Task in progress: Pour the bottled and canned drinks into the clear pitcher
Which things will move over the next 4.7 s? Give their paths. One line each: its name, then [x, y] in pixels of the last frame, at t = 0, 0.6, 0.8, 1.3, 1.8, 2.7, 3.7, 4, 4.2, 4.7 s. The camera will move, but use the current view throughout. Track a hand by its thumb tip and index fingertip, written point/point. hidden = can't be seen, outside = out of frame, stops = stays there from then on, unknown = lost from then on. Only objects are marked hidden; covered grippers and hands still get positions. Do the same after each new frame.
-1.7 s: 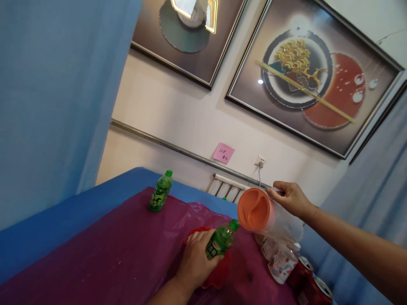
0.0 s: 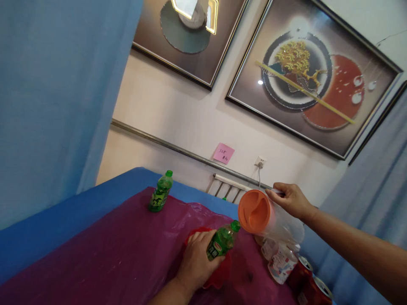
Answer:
clear pitcher with orange lid: [273, 219] [273, 220] [273, 220] [272, 222] [268, 227] [268, 239] [273, 234] stops
green plastic tea bottle: [222, 241] [222, 241] [221, 241] [222, 242] [220, 240] [218, 235] [229, 242] [240, 257] [256, 273] [309, 276]
left hand: [220, 259]/[220, 233] [219, 259]/[219, 233] [219, 259]/[219, 232] [220, 259]/[219, 233] [218, 256]/[219, 231] [220, 242]/[211, 223] [227, 255]/[220, 228] [234, 272]/[232, 240] [242, 286]/[238, 246] [233, 256]/[231, 242]
right hand: [266, 192]/[283, 199] [266, 192]/[282, 200] [266, 193]/[283, 200] [266, 194]/[283, 202] [280, 198]/[290, 213] [293, 242]/[288, 246] [234, 275]/[242, 241] [234, 278]/[239, 245] [251, 295]/[255, 260] [300, 274]/[307, 270]

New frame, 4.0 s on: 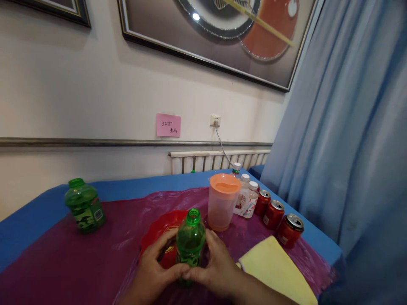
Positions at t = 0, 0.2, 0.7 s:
green plastic tea bottle: [191, 244] [209, 251] [263, 212]
left hand: [186, 264]/[182, 230] [193, 276]/[189, 233] [185, 246]/[183, 231]
right hand: [181, 276]/[187, 234] [202, 279]/[207, 238] [256, 215]/[262, 208]

